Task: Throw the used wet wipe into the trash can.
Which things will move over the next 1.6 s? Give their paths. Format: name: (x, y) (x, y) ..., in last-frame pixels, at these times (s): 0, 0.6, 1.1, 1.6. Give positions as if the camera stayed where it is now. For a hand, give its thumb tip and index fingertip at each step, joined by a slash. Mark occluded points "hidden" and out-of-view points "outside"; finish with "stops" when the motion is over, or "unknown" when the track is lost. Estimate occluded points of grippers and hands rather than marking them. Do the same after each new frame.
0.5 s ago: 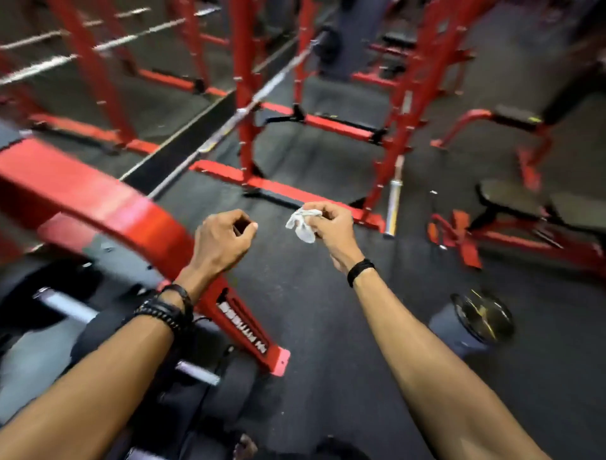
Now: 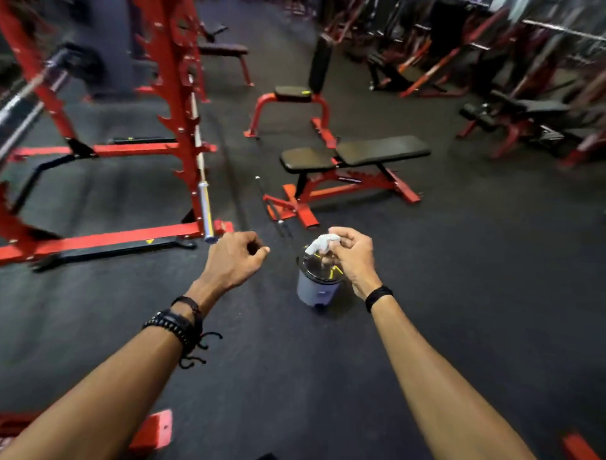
crumpled white wet wipe: (321, 245) (365, 214) (360, 198) (358, 195)
left hand: (267, 249)/(260, 256) (326, 209)/(320, 213) (326, 186)/(321, 193) (330, 181)/(326, 184)
right hand: (330, 245)/(329, 235) (371, 218)/(368, 211) (362, 198)/(361, 195) (362, 194)/(359, 193)

